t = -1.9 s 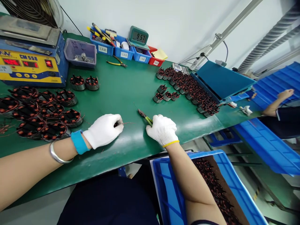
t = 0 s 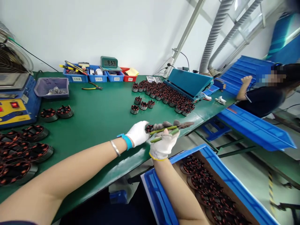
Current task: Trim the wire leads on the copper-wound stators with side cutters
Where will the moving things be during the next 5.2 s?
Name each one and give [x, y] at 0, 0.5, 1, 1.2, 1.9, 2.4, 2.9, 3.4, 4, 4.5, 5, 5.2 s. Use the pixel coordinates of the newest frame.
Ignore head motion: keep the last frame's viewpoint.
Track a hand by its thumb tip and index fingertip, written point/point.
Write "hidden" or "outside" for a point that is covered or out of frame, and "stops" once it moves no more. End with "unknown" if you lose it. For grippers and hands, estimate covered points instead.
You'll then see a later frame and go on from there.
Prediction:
green-handled side cutters: [172, 129] [158, 127] [151, 126] [151, 126] [136, 130] [131, 135] [132, 132] stops
copper-wound stator: [149, 129] [168, 118] stops
copper-wound stator: [40, 153] [40, 153] [40, 153] [40, 153] [40, 153] [55, 151] [99, 163] [98, 160] [101, 157] [98, 159] stops
left hand: [150, 134]/[149, 129] [147, 128]/[146, 117] [132, 128]/[123, 111] [140, 122]/[129, 110] [107, 159]/[96, 135] [47, 162]/[51, 156] [97, 170]/[94, 140] [98, 163]/[96, 132] [101, 163]/[98, 131] [99, 165]/[95, 130] [98, 164]/[98, 133] [100, 166]/[101, 135]
right hand: [164, 129]/[175, 122] [150, 132]/[160, 119] [143, 133]/[152, 119] [143, 131]/[152, 119] [133, 139]/[136, 123] [130, 139]/[132, 127] [114, 158]/[114, 147] [108, 157]/[111, 160] [110, 150]/[106, 140] [106, 147]/[109, 150] [100, 169]/[104, 151] [108, 161]/[106, 161]

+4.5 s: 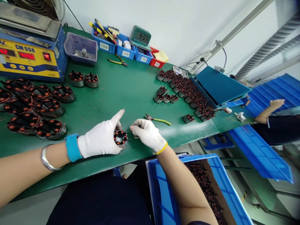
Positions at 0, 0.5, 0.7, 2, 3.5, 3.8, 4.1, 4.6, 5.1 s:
green-handled side cutters: [154, 119] [154, 119] [154, 119] [154, 119] [154, 119] [154, 119] [154, 119] [154, 119] [153, 127]
copper-wound stator: [120, 137] [121, 138] [120, 138] [123, 140] [127, 139] [127, 143] [124, 138] [116, 134] [110, 126]
left hand: [123, 144]/[124, 109] [122, 143]/[126, 113] [123, 145]/[128, 116] [128, 143]/[127, 144] [128, 129]/[129, 137] [126, 157]/[126, 138] [124, 141]/[130, 131] [118, 140]/[117, 132] [117, 129]/[114, 131]
right hand: [130, 129]/[131, 132] [123, 148]/[126, 132] [130, 143]/[128, 142] [138, 141]/[139, 134] [138, 138]/[137, 143] [139, 140]/[138, 144] [136, 137]/[135, 143] [145, 131]/[143, 128] [153, 135]/[158, 119]

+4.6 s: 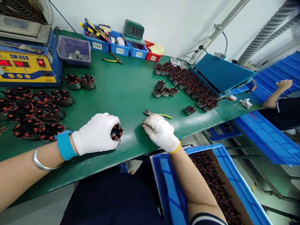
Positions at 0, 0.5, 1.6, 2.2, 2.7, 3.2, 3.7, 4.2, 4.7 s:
green-handled side cutters: [153, 115] [153, 122] [144, 120] [146, 118] [135, 141] [127, 140] [129, 138] [185, 117] [151, 116]
copper-wound stator: [116, 132] [111, 125] [114, 128] [118, 129] [114, 125] [115, 126] [114, 126] [147, 122] [170, 101]
left hand: [118, 138]/[117, 131] [116, 127]/[113, 130] [116, 131]/[114, 127] [119, 129]/[117, 125] [116, 124]/[114, 127] [117, 123]/[115, 127] [117, 130]/[114, 122] [149, 132]/[148, 117] [72, 140]/[56, 136]
right hand: [144, 126]/[143, 124] [154, 130]/[157, 114] [160, 134]/[148, 107] [151, 123]/[153, 117] [136, 151]/[128, 134] [125, 149]/[121, 138] [128, 147]/[125, 140] [180, 117]/[190, 108] [151, 122]/[153, 113]

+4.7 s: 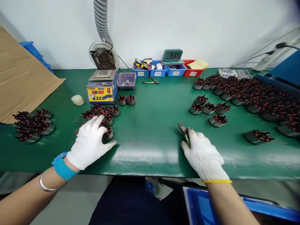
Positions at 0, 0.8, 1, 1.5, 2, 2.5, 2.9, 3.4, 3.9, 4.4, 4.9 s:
copper-wound stator: [107, 134] [152, 144] [152, 144] [152, 145] [150, 145] [154, 145] [152, 144] [153, 145] [152, 146] [153, 148] [152, 150]
left hand: [115, 140]/[108, 135] [156, 155]/[154, 123] [156, 151]/[156, 125] [154, 151]/[156, 125] [154, 149]/[156, 126] [158, 150]/[158, 130] [156, 152]/[158, 126] [153, 151]/[158, 123] [153, 152]/[159, 124] [157, 153]/[157, 149] [157, 153]/[158, 152]
right hand: [185, 141]/[189, 131] [165, 145]/[165, 148] [157, 145]/[162, 150] [162, 145]/[163, 151] [156, 153]/[156, 152] [169, 148]/[171, 151] [167, 139]/[167, 141] [170, 143]/[172, 147] [158, 153]/[158, 147] [164, 152]/[163, 155] [171, 158]/[172, 163]

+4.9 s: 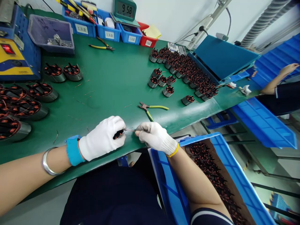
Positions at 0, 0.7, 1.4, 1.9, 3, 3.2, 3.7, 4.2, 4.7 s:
green-handled side cutters: [149, 109] [149, 109] [149, 109] [149, 109] [149, 109] [149, 109] [150, 111] [150, 111] [130, 136]
copper-wound stator: [118, 134] [118, 132] [121, 127] [123, 126] [118, 128] [118, 129] [110, 120] stops
left hand: [123, 135]/[124, 134] [124, 134]/[123, 131] [126, 123]/[125, 122] [117, 117]/[114, 125] [119, 130]/[121, 120] [119, 132]/[119, 123] [114, 124]/[112, 124] [116, 119]/[113, 123] [116, 118]/[117, 121]
right hand: [138, 135]/[139, 139] [124, 134]/[128, 137] [132, 127]/[131, 131] [136, 127]/[136, 131] [131, 130]/[129, 123] [136, 129]/[133, 127] [154, 124]/[157, 105] [148, 119]/[150, 113] [133, 148]/[125, 137]

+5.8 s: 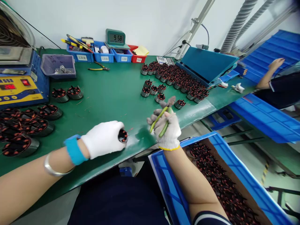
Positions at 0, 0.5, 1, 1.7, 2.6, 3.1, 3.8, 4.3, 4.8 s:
green-handled side cutters: [164, 115] [175, 114] [137, 119] [135, 115] stops
copper-wound stator: [122, 136] [145, 98] stops
copper-wound stator: [20, 146] [20, 146] [20, 146] [105, 135] [115, 135] [114, 135] [112, 134] [110, 135] [112, 135]
left hand: [125, 140]/[122, 135] [163, 127]/[165, 114] [108, 127]/[94, 107] [110, 139]/[103, 135] [119, 139]/[116, 119] [118, 138]/[113, 117] [117, 140]/[110, 111] stops
right hand: [163, 114]/[162, 107] [169, 116]/[178, 105] [137, 125]/[138, 110] [116, 145]/[118, 128] [118, 141]/[126, 141] [122, 136]/[128, 143] [124, 130]/[124, 131] [124, 123]/[127, 125] [125, 128]/[129, 120]

